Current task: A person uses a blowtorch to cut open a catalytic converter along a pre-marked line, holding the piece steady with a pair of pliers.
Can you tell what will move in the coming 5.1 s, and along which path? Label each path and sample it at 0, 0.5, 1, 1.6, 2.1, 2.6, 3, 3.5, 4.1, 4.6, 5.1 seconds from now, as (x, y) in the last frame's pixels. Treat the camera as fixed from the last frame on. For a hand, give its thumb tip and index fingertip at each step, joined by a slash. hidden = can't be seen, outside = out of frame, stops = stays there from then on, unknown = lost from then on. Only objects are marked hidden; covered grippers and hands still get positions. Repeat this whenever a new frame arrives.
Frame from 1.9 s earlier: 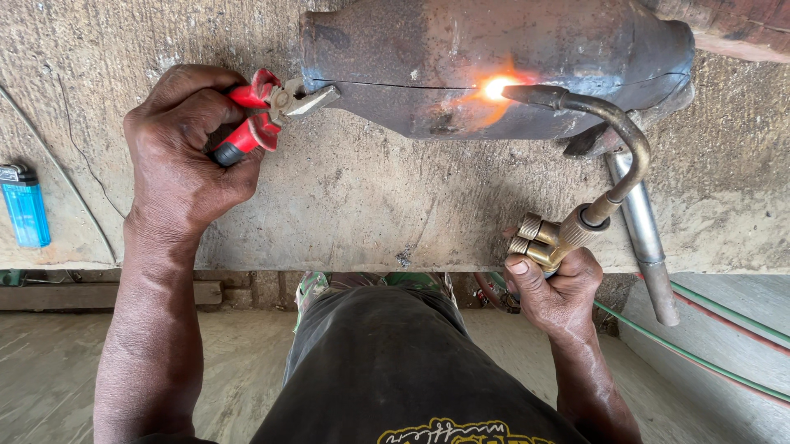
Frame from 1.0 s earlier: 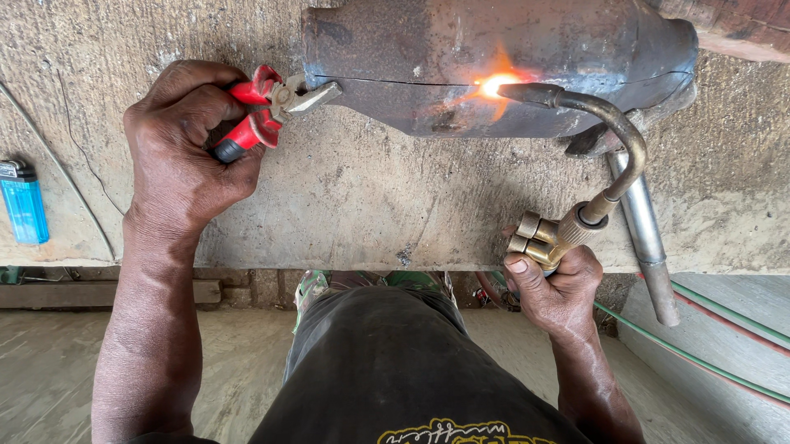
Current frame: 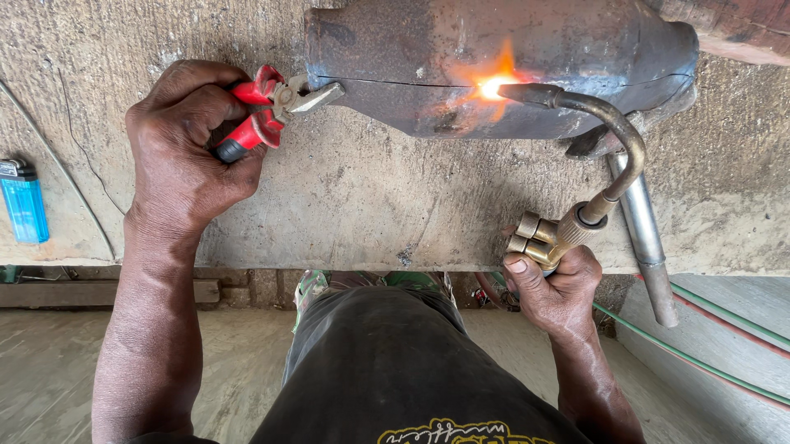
red-handled pliers: (273, 104) (273, 104) (273, 104) (274, 103) (274, 103) (273, 103) (274, 105) (270, 122) (255, 163) (323, 106) (343, 101)
brass gas blowtorch: (591, 216) (590, 215) (589, 215) (588, 215) (584, 215) (582, 214) (582, 214) (666, 242) (553, 269) (582, 237) (562, 229)
left hand: (259, 114)/(257, 116) (264, 111)/(256, 118) (264, 111)/(251, 128) (259, 120)/(247, 129) (262, 115)/(246, 129) (256, 119)/(251, 122) (263, 110)/(249, 131) (260, 141)/(246, 137) (250, 184)/(242, 183) (308, 128)/(300, 124) (315, 118)/(305, 122)
right hand: (514, 255)/(509, 234) (514, 258)/(512, 231) (512, 259)/(513, 235) (508, 257)/(510, 238) (507, 257)/(504, 232) (504, 256)/(502, 233) (502, 255)/(501, 232) (563, 255)/(538, 239) (487, 281)/(470, 294) (497, 251)/(483, 259) (479, 252)/(470, 263)

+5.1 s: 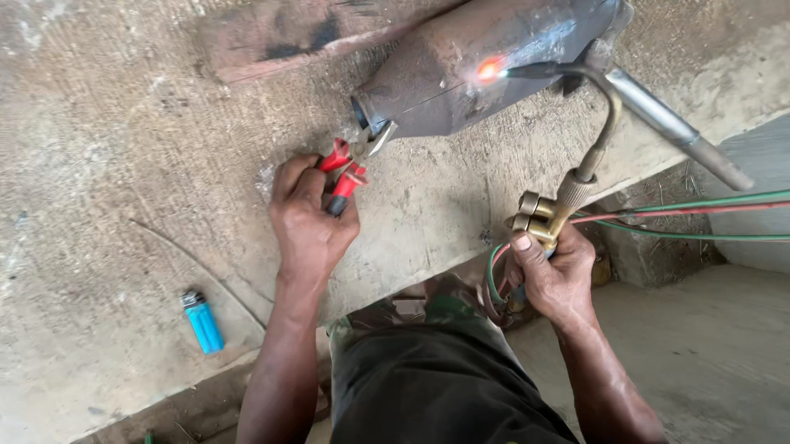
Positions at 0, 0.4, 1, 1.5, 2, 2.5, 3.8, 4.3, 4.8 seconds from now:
brass gas blowtorch: (581, 179) (608, 196) (606, 192) (606, 189) (610, 184) (609, 184) stops
right hand: (518, 231)/(515, 245) (529, 248)/(529, 269) (528, 241)/(521, 254) (530, 245)/(520, 248) (540, 249)/(524, 230) (538, 249)/(516, 233) stops

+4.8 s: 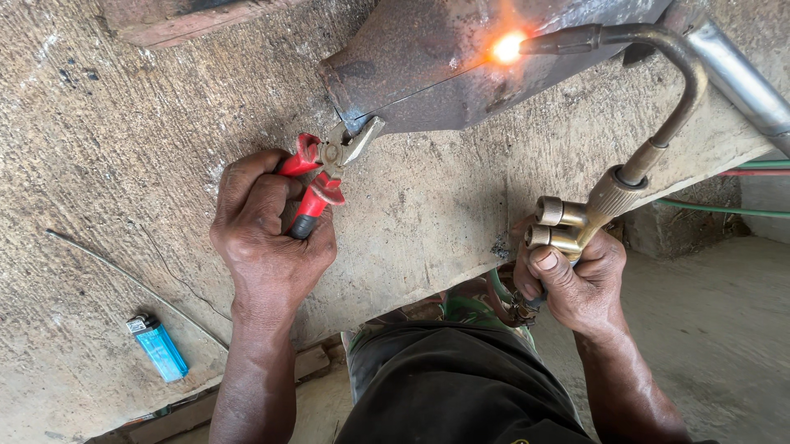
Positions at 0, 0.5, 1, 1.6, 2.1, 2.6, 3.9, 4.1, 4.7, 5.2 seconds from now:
right hand: (541, 254)/(522, 232) (540, 254)/(520, 233) (540, 256)/(536, 217) (540, 256)/(524, 233) (539, 258)/(525, 234) (536, 259)/(520, 232) (538, 258)/(522, 237) (538, 258)/(521, 230) (538, 257)/(534, 222) (536, 261)/(529, 232)

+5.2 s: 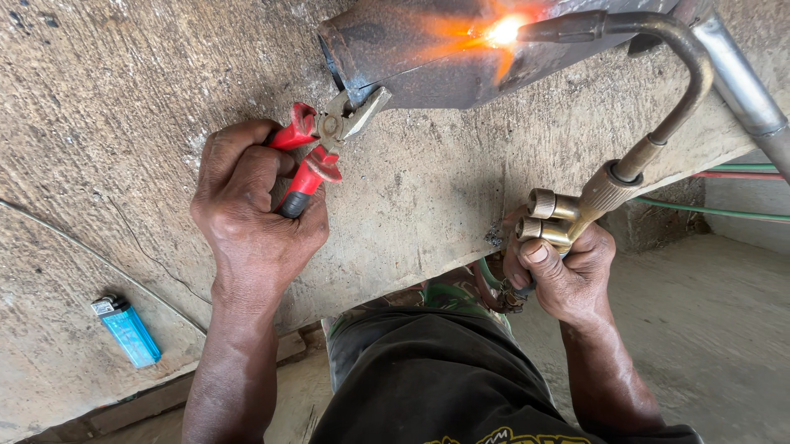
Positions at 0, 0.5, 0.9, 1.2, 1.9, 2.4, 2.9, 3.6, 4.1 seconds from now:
brass gas blowtorch: (623, 174) (621, 174) (619, 174) (623, 174) (620, 175) (621, 175) (647, 198) (616, 199) (616, 195)
right hand: (533, 250)/(525, 221) (531, 248)/(527, 218) (530, 246)/(525, 219) (533, 247)/(522, 222) (530, 249)/(523, 224) (531, 247)/(524, 218) (535, 247)/(536, 218) (517, 246)/(515, 230) (517, 245)/(512, 231)

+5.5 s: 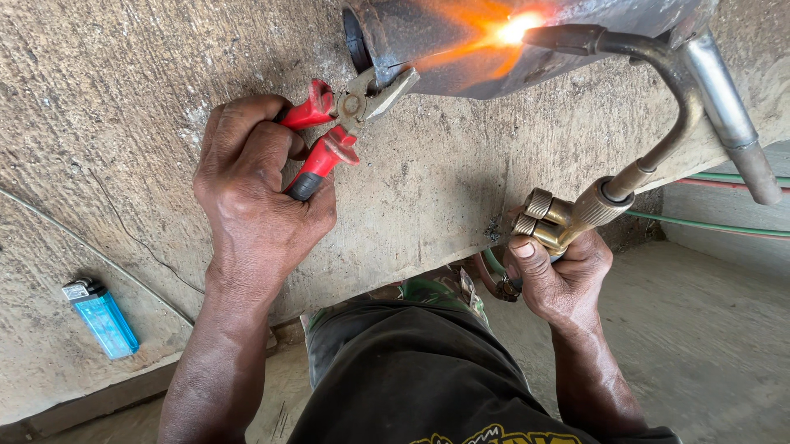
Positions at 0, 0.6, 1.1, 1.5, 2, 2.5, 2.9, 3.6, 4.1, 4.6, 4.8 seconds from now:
right hand: (519, 240)/(513, 238) (520, 238)/(513, 233) (517, 239)/(518, 228) (517, 241)/(513, 229) (515, 239)/(514, 220) (514, 237)/(515, 253) (513, 239)/(511, 229) (514, 238)/(511, 223) (509, 237)/(509, 236) (509, 237)/(507, 246) (509, 239)/(508, 237)

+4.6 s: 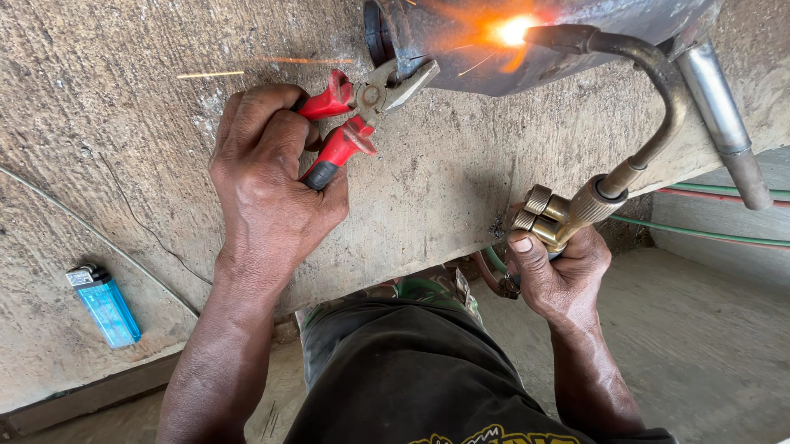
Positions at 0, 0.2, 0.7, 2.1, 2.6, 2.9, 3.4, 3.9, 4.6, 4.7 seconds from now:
red-handled pliers: (362, 106) (361, 106) (361, 108) (272, 165) (261, 192) stops
left hand: (331, 136)/(305, 153) (321, 139)/(308, 152) (332, 131)/(308, 149) (260, 180)/(247, 173) (256, 248)/(259, 206) (248, 228)/(262, 204) (255, 240)/(254, 210) (249, 235)/(254, 218) (252, 232)/(253, 216) (256, 243)/(259, 215)
right hand: (517, 232)/(513, 242) (517, 235)/(514, 234) (515, 238)/(510, 230) (514, 240)/(512, 225) (517, 241)/(518, 218) (515, 240)/(516, 217) (514, 238)/(510, 228) (513, 242)/(512, 224) (513, 241)/(516, 218) (514, 241)/(509, 228)

